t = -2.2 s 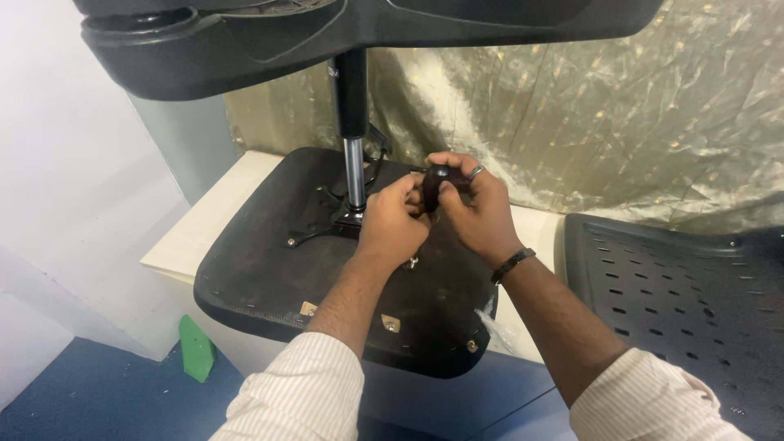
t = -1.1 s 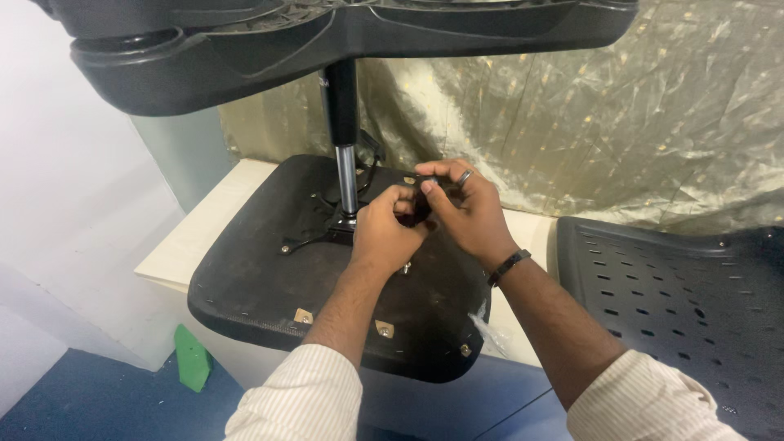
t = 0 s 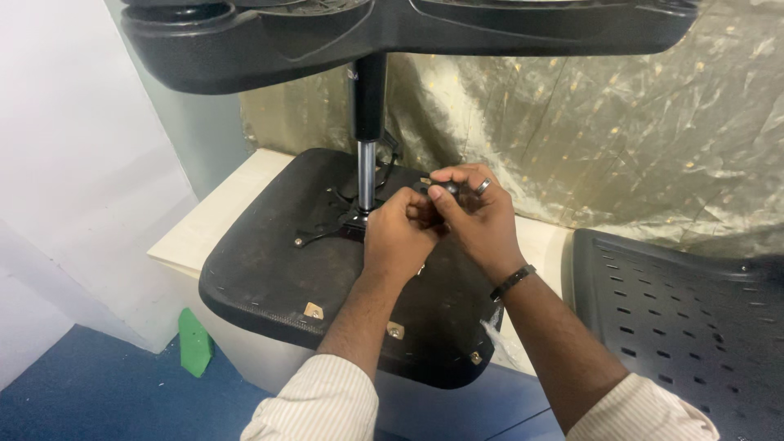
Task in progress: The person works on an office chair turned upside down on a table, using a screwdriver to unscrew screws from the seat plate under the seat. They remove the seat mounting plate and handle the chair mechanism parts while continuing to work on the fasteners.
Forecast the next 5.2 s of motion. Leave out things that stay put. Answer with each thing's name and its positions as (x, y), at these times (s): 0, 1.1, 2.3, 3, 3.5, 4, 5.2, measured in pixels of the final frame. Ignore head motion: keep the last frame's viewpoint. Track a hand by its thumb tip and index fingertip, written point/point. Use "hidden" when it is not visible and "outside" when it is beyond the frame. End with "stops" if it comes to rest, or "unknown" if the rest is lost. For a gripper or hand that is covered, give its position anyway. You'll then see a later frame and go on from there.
black-handled screwdriver: (435, 206) (438, 208) (439, 217) (415, 242) (425, 255) (416, 238) (445, 247)
small metal screw: (421, 267) (421, 267) (421, 267) (421, 274) (532, 274) (518, 277) (521, 270)
left hand: (442, 225)/(428, 211) (446, 231)/(438, 215) (438, 241)/(421, 248) (408, 260)/(393, 270) (412, 270)/(396, 275) (409, 259)/(394, 270) (421, 272)/(420, 261)
right hand: (437, 191)/(436, 177) (449, 177)/(441, 159) (467, 185)/(477, 168) (432, 276)/(428, 270) (536, 277)/(536, 268) (522, 279)/(517, 273) (455, 256)/(483, 213)

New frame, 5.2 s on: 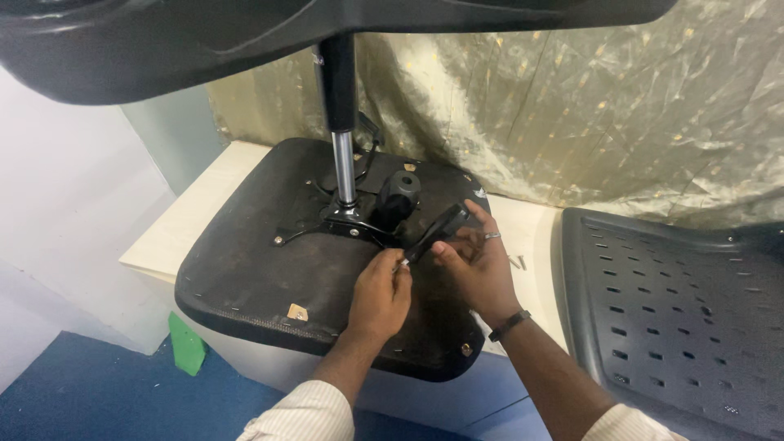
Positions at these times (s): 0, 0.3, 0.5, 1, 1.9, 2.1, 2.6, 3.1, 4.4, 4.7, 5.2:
black-handled screwdriver: (429, 239) (449, 235) (442, 234) (390, 224) (289, 209) (272, 213) (269, 211) (278, 218) (267, 223) (265, 219) (269, 216)
small metal screw: (278, 239) (278, 239) (278, 239) (278, 239) (278, 239) (278, 239) (278, 239) (278, 239) (278, 256) stops
left hand: (405, 266)/(404, 255) (425, 265)/(423, 247) (413, 277)/(411, 257) (316, 291)/(311, 276) (267, 269)/(265, 232) (265, 268)/(272, 230) (275, 253)/(285, 232) (272, 249)/(293, 238) (273, 249)/(291, 237) (274, 247)/(290, 237) (278, 257)/(289, 235)
right hand: (439, 248)/(467, 202) (456, 229)/(485, 190) (449, 226)/(474, 185) (400, 219)/(422, 180) (297, 201)/(319, 167) (280, 202)/(301, 167) (276, 202)/(296, 166) (288, 196)/(307, 176) (281, 194)/(290, 181) (279, 191)/(288, 170) (282, 191)/(294, 169)

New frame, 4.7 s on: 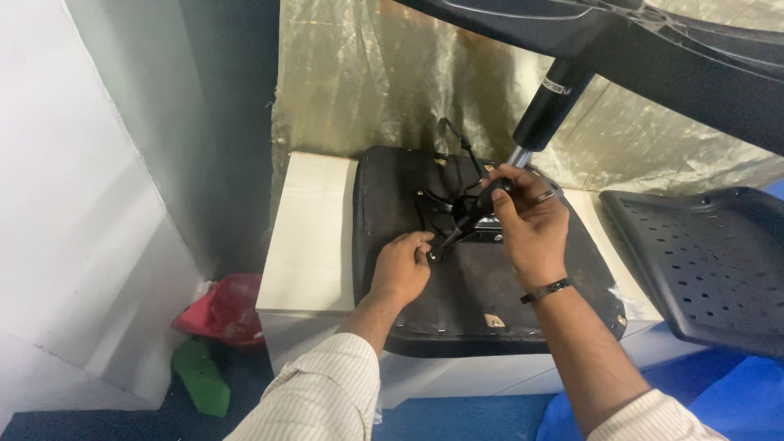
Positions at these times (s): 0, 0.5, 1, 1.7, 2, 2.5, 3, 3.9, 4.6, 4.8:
black-handled screwdriver: (473, 219) (474, 216) (470, 212) (467, 212) (466, 206) (453, 198) (454, 201) (468, 204) stops
left hand: (420, 248)/(429, 236) (423, 257)/(427, 234) (418, 257)/(428, 234) (419, 256)/(427, 234) (463, 232)/(450, 207) (467, 212)/(453, 195) (465, 211)/(454, 196) (470, 218)/(466, 200) (467, 216)/(456, 201) (467, 219)/(461, 206)
right hand: (497, 192)/(500, 171) (499, 191)/(504, 170) (499, 183)/(496, 166) (479, 181)/(487, 163) (491, 183)/(479, 162) (463, 182)/(467, 157) (471, 184)/(467, 162) (486, 183)/(487, 160) (477, 184)/(482, 164) (487, 180)/(486, 162)

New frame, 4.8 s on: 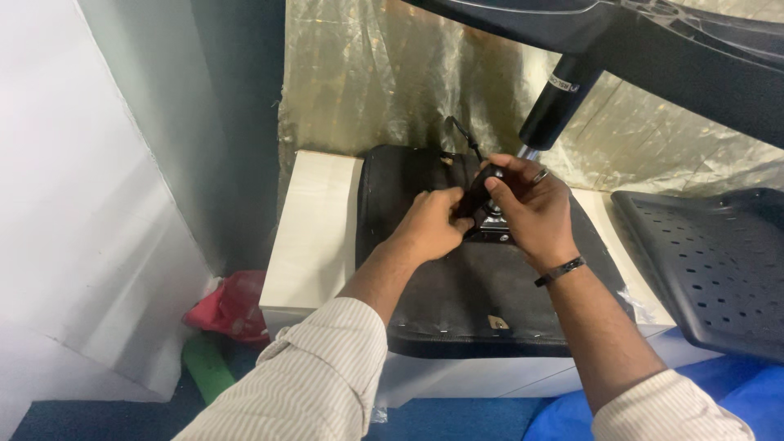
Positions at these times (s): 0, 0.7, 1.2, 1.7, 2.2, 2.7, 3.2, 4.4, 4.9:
left hand: (471, 221)/(465, 208) (470, 221)/(465, 209) (478, 219)/(477, 201) (479, 224)/(475, 213) (472, 216)/(470, 205) (467, 220)/(467, 204) (474, 214)/(478, 194) (470, 221)/(465, 204) (475, 225)/(472, 207)
right hand: (491, 183)/(491, 163) (498, 182)/(491, 160) (508, 183)/(503, 162) (492, 185)/(485, 170) (490, 182)/(492, 161) (484, 181)/(489, 159) (499, 183)/(498, 158) (496, 178)/(498, 158) (494, 177)/(496, 157)

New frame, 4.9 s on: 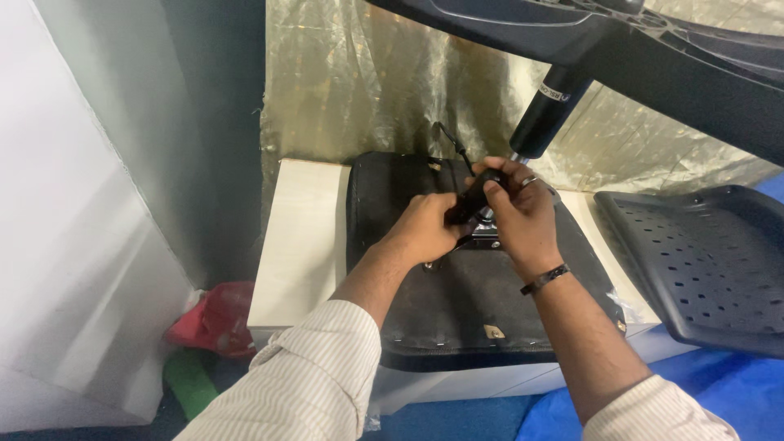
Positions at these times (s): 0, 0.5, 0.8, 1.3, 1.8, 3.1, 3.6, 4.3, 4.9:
left hand: (467, 230)/(463, 212) (464, 225)/(457, 213) (466, 227)/(454, 214) (469, 230)/(465, 216) (432, 278)/(420, 247) (433, 281)/(429, 262) (432, 281)/(425, 260) stops

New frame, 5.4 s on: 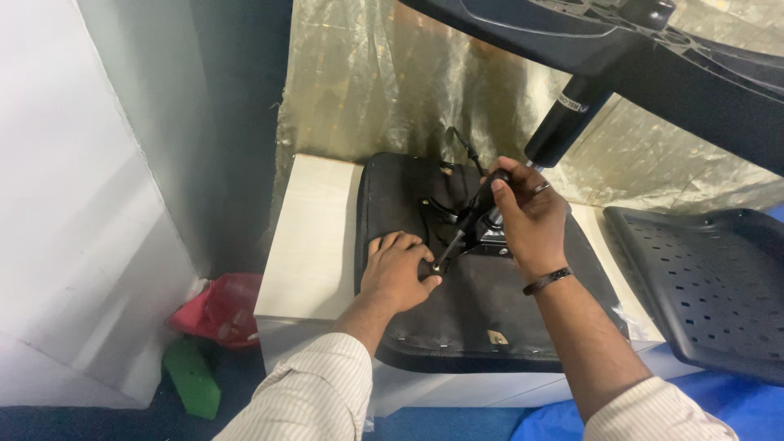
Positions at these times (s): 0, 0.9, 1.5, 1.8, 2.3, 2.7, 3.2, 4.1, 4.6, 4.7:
black-handled screwdriver: (473, 216) (475, 219) (485, 221) (497, 217) (487, 225) (485, 228) (484, 228) (475, 225) (472, 217) (474, 215)
left hand: (438, 283)/(429, 260) (439, 282)/(434, 257) (440, 283)/(437, 263) (439, 282)/(435, 267) (441, 278)/(433, 262) (441, 277)/(434, 262) (442, 278)/(435, 265) (427, 264)/(416, 236) (445, 243)/(439, 217) (460, 232)/(460, 205)
right hand: (498, 184)/(499, 165) (509, 185)/(502, 172) (508, 187)/(514, 173) (525, 186)/(534, 171) (513, 198)/(522, 182) (511, 204)/(520, 186) (511, 203)/(520, 186) (496, 198)/(500, 186) (497, 188)/(498, 173) (502, 188)/(496, 171)

